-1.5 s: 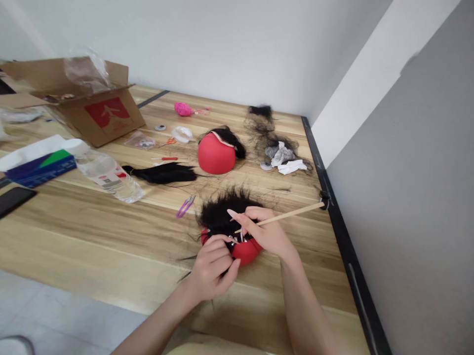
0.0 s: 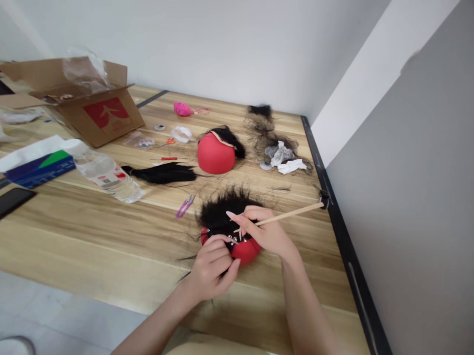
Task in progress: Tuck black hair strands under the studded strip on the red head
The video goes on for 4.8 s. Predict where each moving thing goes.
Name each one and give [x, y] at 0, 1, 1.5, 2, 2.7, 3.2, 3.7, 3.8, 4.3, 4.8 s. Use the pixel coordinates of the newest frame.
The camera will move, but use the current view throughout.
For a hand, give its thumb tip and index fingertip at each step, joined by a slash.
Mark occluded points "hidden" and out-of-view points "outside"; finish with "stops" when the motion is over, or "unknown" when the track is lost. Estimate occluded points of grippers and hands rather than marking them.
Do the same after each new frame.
thin wooden stick: [279, 217] [279, 216] [280, 220] [280, 219] [281, 220] [279, 217] [280, 217] [281, 216] [286, 237] [261, 227]
left hand: [236, 259]/[230, 276] [236, 258]/[230, 275] [232, 258]/[226, 275] [231, 258]/[225, 274] [232, 258]/[226, 275] [231, 258]/[225, 275] [232, 258]/[226, 275] [231, 258]/[225, 275] [222, 257]/[217, 274] [219, 249]/[216, 263]
right hand: [235, 219]/[241, 237] [234, 217]/[242, 236] [233, 220]/[241, 238] [234, 219]/[242, 237] [235, 221]/[242, 238] [235, 219]/[242, 237] [235, 217]/[241, 235] [236, 216]/[243, 235] [253, 203]/[244, 204] [234, 217]/[232, 206]

